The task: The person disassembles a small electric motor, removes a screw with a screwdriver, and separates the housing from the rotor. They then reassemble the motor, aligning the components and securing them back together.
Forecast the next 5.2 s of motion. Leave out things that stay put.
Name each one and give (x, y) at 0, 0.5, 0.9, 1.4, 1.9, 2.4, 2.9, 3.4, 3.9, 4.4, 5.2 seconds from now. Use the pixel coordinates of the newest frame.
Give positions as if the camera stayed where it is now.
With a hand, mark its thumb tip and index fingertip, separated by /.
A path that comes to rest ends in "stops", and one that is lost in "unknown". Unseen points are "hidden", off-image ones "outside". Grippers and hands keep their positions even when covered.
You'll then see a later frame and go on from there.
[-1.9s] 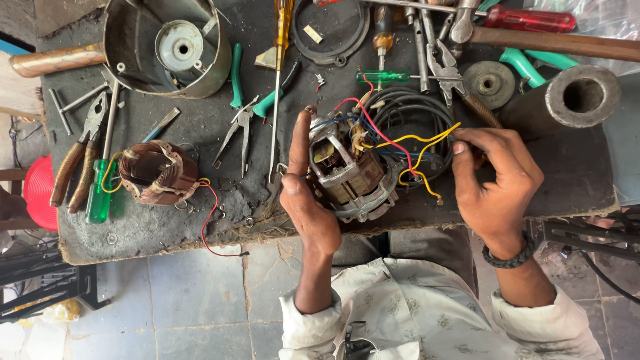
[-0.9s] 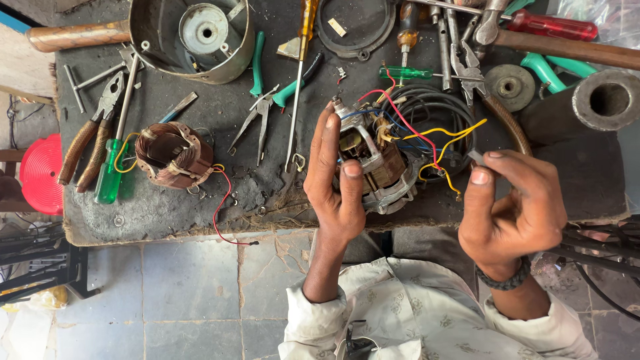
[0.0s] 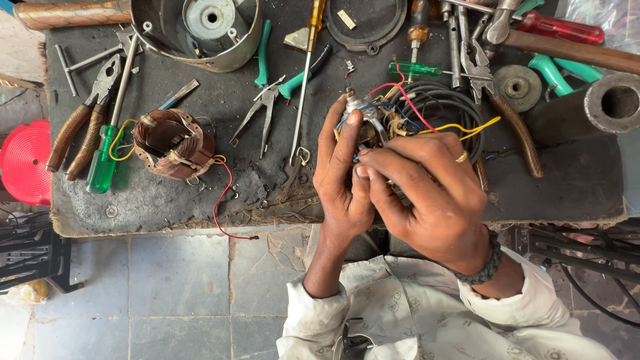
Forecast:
small electric motor with coloured wires: (378, 145) (374, 143) (375, 135) (376, 132) (375, 131) (374, 129) (374, 130) (374, 130) (374, 130) (376, 130) (373, 124)
carbon brush with spring: (362, 157) (357, 164) (352, 170) (363, 172) (358, 173) (364, 175) (370, 177) (360, 172) (355, 169) (357, 167) (349, 163)
right hand: (370, 166)/(372, 152) (373, 162)/(373, 148) (370, 162)/(365, 144) (380, 159)/(374, 137) (378, 158)/(368, 139) (370, 157)/(363, 137) (373, 158)/(373, 139) (374, 157)/(372, 138) (369, 156)/(364, 134) (369, 160)/(372, 142) (369, 168)/(357, 145)

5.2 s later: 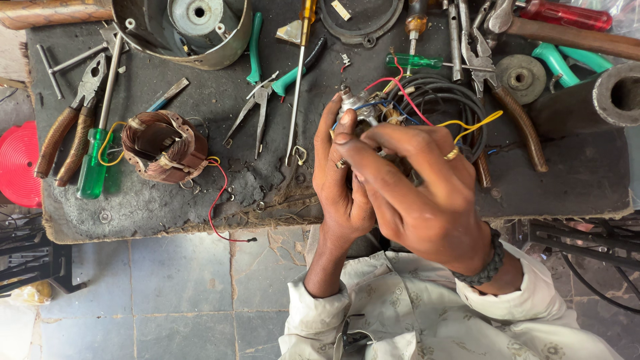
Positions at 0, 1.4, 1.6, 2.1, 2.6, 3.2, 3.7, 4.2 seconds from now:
small electric motor with coloured wires: (368, 122) (372, 139) (373, 143) (374, 146) (375, 155) (372, 156) stops
left hand: (362, 165)/(351, 115) (364, 164)/(351, 117) (364, 167)/(350, 115) (359, 162)/(360, 120) (361, 147)/(366, 128) (361, 148)/(364, 128) (355, 149)/(361, 124) (353, 148)/(358, 120)
right hand: (365, 169)/(352, 146) (376, 159)/(381, 144) (386, 151)/(380, 142) (394, 163)/(381, 145) (377, 157)/(371, 141) (367, 146)/(368, 135) (355, 141)/(366, 134) (355, 131)/(374, 127)

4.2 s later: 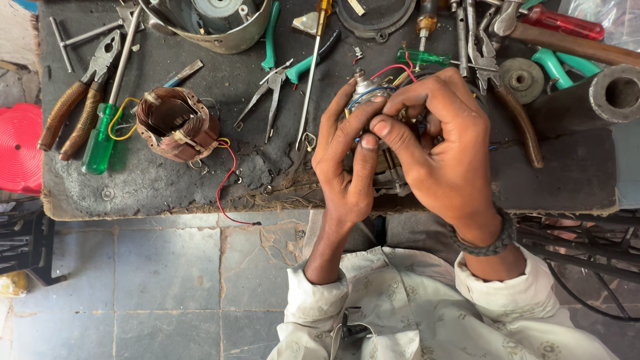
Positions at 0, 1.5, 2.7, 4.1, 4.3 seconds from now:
left hand: (372, 134)/(377, 109) (351, 134)/(344, 124) (356, 135)/(349, 119) (356, 143)/(350, 127) (357, 143)/(346, 109)
right hand: (375, 117)/(394, 114) (386, 126)/(389, 111) stops

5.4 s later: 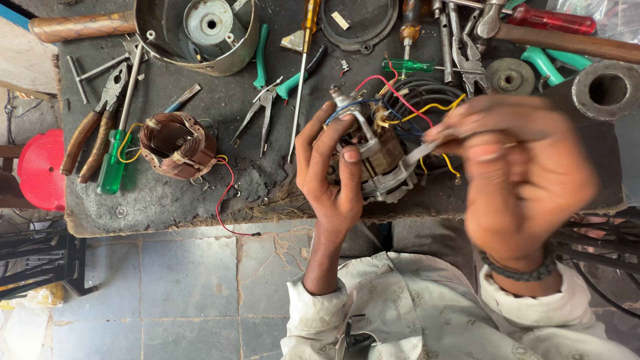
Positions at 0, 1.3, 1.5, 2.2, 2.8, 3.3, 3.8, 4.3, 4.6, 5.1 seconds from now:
small electric motor with coloured wires: (374, 153) (386, 149) (384, 147) (382, 147) (378, 148) (355, 144) (349, 141) stops
carbon brush with spring: (425, 150) (462, 141) (465, 138) (445, 158) (492, 128) (430, 122) hidden hidden hidden hidden
left hand: (351, 146)/(344, 120) (363, 154)/(345, 116) (374, 157)/(327, 114) (379, 165)/(339, 119) (369, 160)/(332, 120) (323, 141)/(294, 111) (319, 143)/(290, 113) (320, 143)/(289, 114) (319, 143)/(289, 113) (322, 144)/(295, 117)
right hand: (484, 140)/(474, 126) (481, 122)/(494, 121) (483, 126)/(500, 120) (460, 158)/(469, 146) (487, 131)/(524, 120) (431, 145)/(430, 126) (361, 200)/(397, 157) stops

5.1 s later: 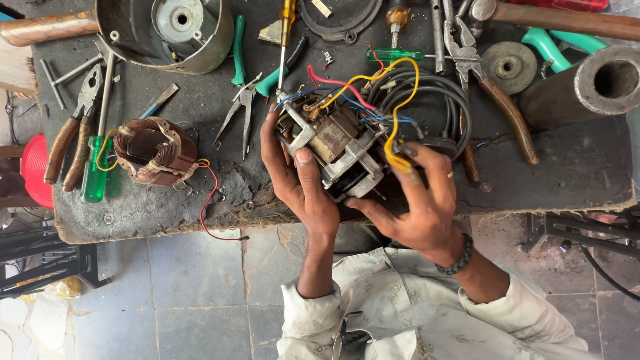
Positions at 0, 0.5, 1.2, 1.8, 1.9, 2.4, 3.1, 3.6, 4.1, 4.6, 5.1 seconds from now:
small electric motor with coloured wires: (333, 145) (341, 149) (346, 150) (350, 153) (350, 155) (354, 156) (355, 158) (343, 172) (352, 163) (365, 173) (358, 167)
left hand: (300, 149)/(273, 119) (322, 158)/(286, 124) (333, 162)/(296, 126) (346, 165)/(313, 131) (347, 166)/(314, 131) (351, 165)/(317, 130) (367, 169)/(316, 133) (366, 145)/(280, 73) (281, 70)/(310, 90) (390, 131)/(343, 66) (309, 52)/(312, 81)
right hand: (352, 201)/(390, 152) (355, 203)/(393, 166) (360, 209)/(400, 168) (471, 131)/(480, 125) (471, 114)/(466, 109) (454, 110)/(453, 98) (469, 69)/(461, 55) (311, 161)/(301, 147) (397, 157)/(402, 93) (371, 89)/(370, 71) (361, 154)/(389, 58)

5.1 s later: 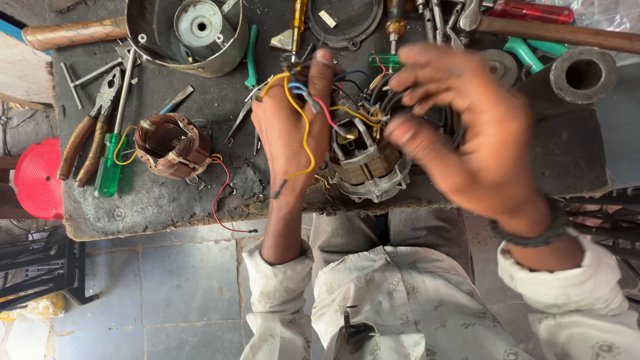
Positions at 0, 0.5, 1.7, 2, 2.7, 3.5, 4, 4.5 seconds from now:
small electric motor with coloured wires: (367, 158) (363, 147) (366, 145) (368, 150) (359, 156) (360, 159) (358, 160) (363, 158)
left hand: (327, 54)/(325, 83) (339, 19)/(329, 51) unknown
right hand: (380, 132)/(402, 53) (344, 177)/(376, 98) (350, 173)/(382, 100) (352, 177)/(385, 104) (358, 178)/(391, 100) (339, 52)/(337, 45) outside (523, 42)/(518, 69)

